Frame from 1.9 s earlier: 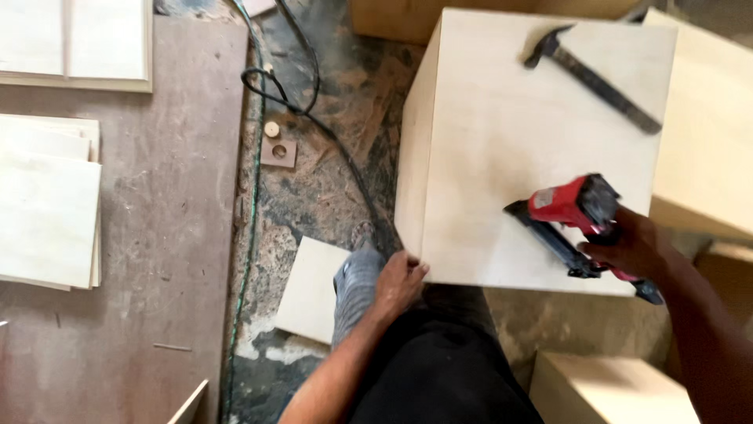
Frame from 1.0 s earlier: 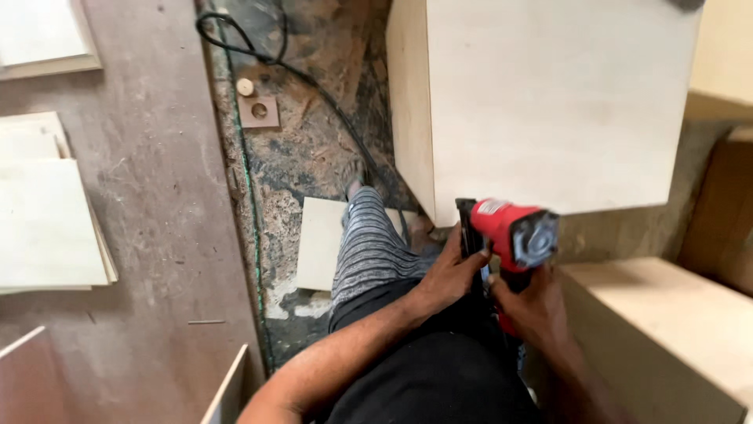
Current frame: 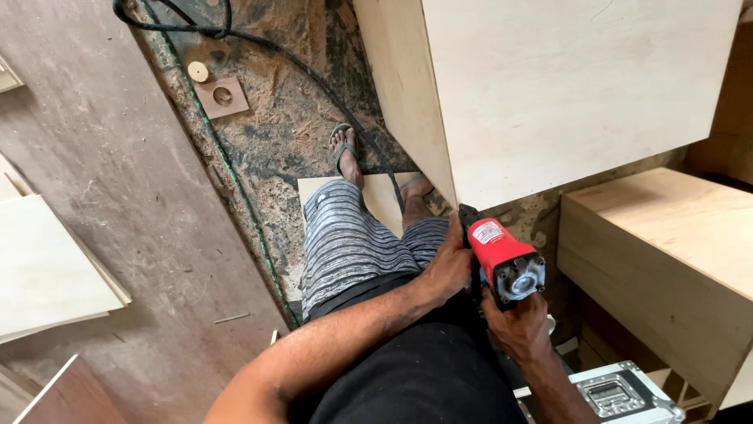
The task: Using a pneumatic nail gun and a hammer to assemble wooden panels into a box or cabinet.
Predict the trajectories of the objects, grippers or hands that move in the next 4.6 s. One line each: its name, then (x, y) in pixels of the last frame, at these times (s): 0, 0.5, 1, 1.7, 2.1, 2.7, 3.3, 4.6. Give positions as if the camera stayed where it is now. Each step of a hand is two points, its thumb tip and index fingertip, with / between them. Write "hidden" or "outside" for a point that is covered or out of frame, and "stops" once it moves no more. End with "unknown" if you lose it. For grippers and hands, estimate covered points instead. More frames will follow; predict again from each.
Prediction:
red pneumatic nail gun: (501, 261) (503, 260) (500, 254) (499, 233) (502, 187) outside outside outside
left hand: (476, 252)/(460, 201) (476, 249)/(451, 204) (479, 237)/(481, 193) (473, 218)/(455, 177) (469, 171)/(441, 123) outside outside outside
right hand: (487, 292)/(497, 281) (486, 288)/(493, 273) (485, 287)/(496, 271) (481, 268)/(490, 251) (479, 228)/(516, 195) outside outside outside

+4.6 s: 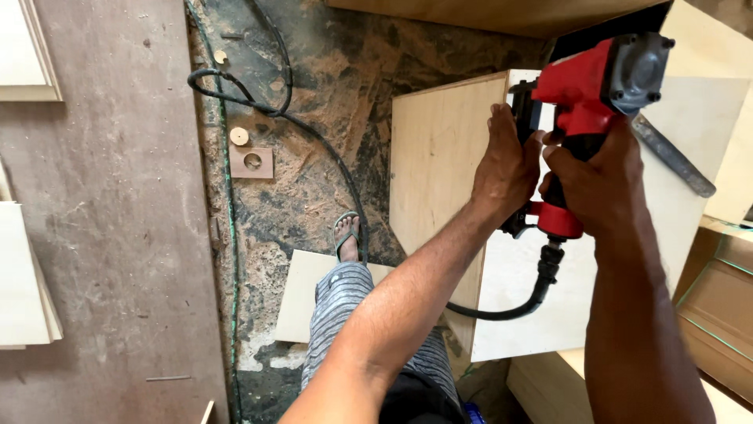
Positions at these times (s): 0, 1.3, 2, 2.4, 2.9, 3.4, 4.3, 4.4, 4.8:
red pneumatic nail gun: (579, 127) (574, 150) (569, 167) (564, 182) (562, 194) (561, 203) (554, 230) (554, 231) (555, 241)
left hand: (544, 140)/(503, 109) (523, 164)/(536, 149) (533, 180)/(497, 145) (537, 195)/(498, 159) (528, 195)/(494, 162) (529, 204)/(494, 171) (517, 228)/(489, 192) (520, 227)/(490, 192) (519, 237)/(495, 200)
right hand: (548, 143)/(572, 126) (546, 181)/(567, 151) (540, 196)/(560, 171) (540, 216)/(554, 184) (536, 226)/(555, 194) (534, 237)/(551, 201) (527, 255)/(546, 230) (527, 259)/(540, 230) (528, 266)/(548, 238)

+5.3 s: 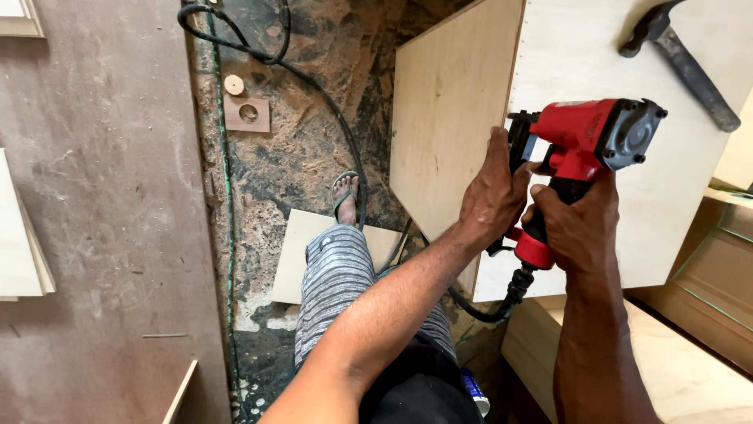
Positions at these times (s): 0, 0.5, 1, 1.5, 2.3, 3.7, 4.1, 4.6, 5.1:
red pneumatic nail gun: (569, 163) (566, 177) (562, 190) (561, 199) (557, 216) (549, 240) (550, 248) stops
left hand: (529, 164)/(500, 130) (528, 174)/(500, 141) (524, 186)/(495, 152) (526, 194)/(496, 160) (520, 214)/(495, 175) (515, 237)/(492, 195) (516, 245)/(492, 203) stops
right hand: (539, 188)/(560, 157) (535, 203)/(556, 168) (532, 213)/(551, 184) (532, 223)/(552, 193) (519, 236)/(547, 214) (518, 261)/(539, 241) (514, 264)/(541, 243) (516, 275)/(536, 253) (517, 279)/(536, 257)

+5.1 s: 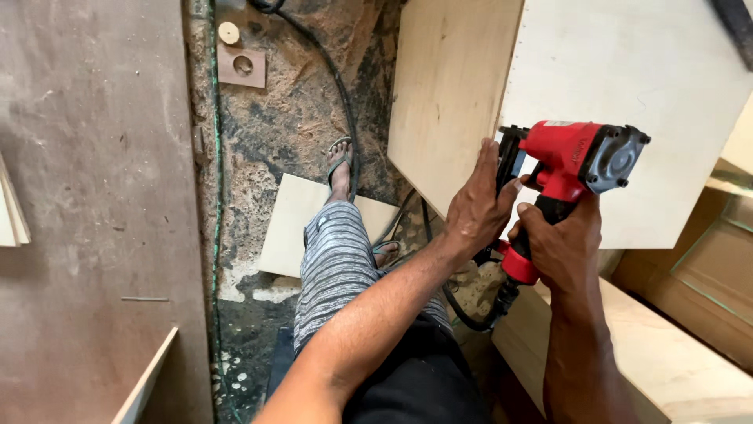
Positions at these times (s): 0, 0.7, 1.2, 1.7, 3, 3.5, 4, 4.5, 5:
red pneumatic nail gun: (557, 181) (554, 199) (548, 215) (546, 228) (536, 261) (531, 275) (531, 284) (529, 292) (524, 307)
left hand: (521, 183)/(497, 141) (518, 192)/(493, 151) (515, 204)/(490, 162) (513, 213)/(489, 171) (505, 238)/(484, 197) (503, 250)/(481, 209) (501, 260)/(478, 217) (500, 266)/(477, 222) (493, 278)/(475, 235)
right hand: (520, 205)/(544, 181) (524, 216)/(542, 192) (514, 226)/(540, 202) (511, 236)/(538, 210) (502, 265)/(517, 247) (502, 278)/(521, 260) (505, 285)/(526, 274) (498, 290)/(515, 272) (496, 302)/(515, 288)

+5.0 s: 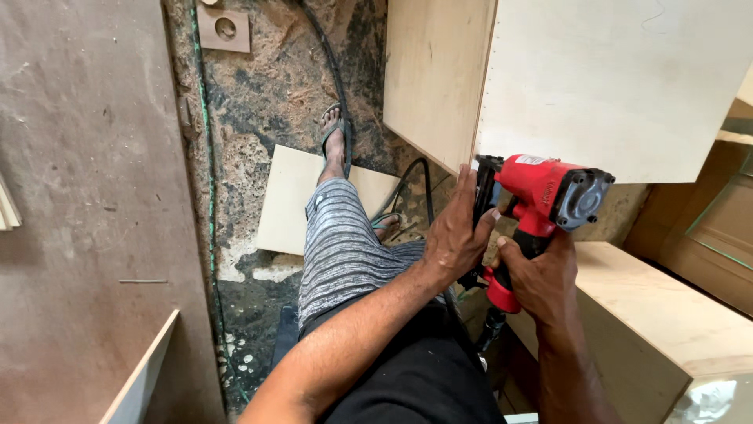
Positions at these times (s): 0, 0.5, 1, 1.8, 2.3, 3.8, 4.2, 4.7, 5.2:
red pneumatic nail gun: (529, 216) (537, 215) (530, 209) (595, 206) (705, 72) (706, 65) stops
left hand: (496, 213)/(474, 169) (501, 214)/(476, 167) (497, 211)/(470, 165) (478, 214)/(451, 173) (485, 164)/(465, 157) (475, 171)/(461, 153) stops
right hand: (499, 235)/(520, 219) (515, 239)/(535, 224) (502, 229)/(520, 217) (572, 231)/(605, 207) (707, 96)/(703, 83) outside outside outside outside

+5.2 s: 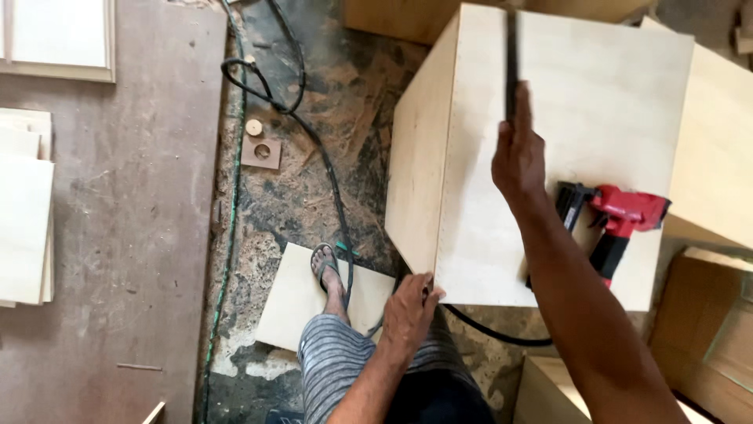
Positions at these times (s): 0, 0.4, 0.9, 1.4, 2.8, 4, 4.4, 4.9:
claw hammer: (512, 73) (526, 76) (501, 76) (494, 82) (485, 126) (498, 134) (485, 162) (488, 170)
right hand: (505, 122)/(525, 85) (518, 132)/(543, 89) (503, 143)/(513, 102) (501, 136)/(506, 132) (489, 181)/(496, 179) (510, 185)/(513, 188) (492, 211)/(502, 211) (499, 217)/(505, 217)

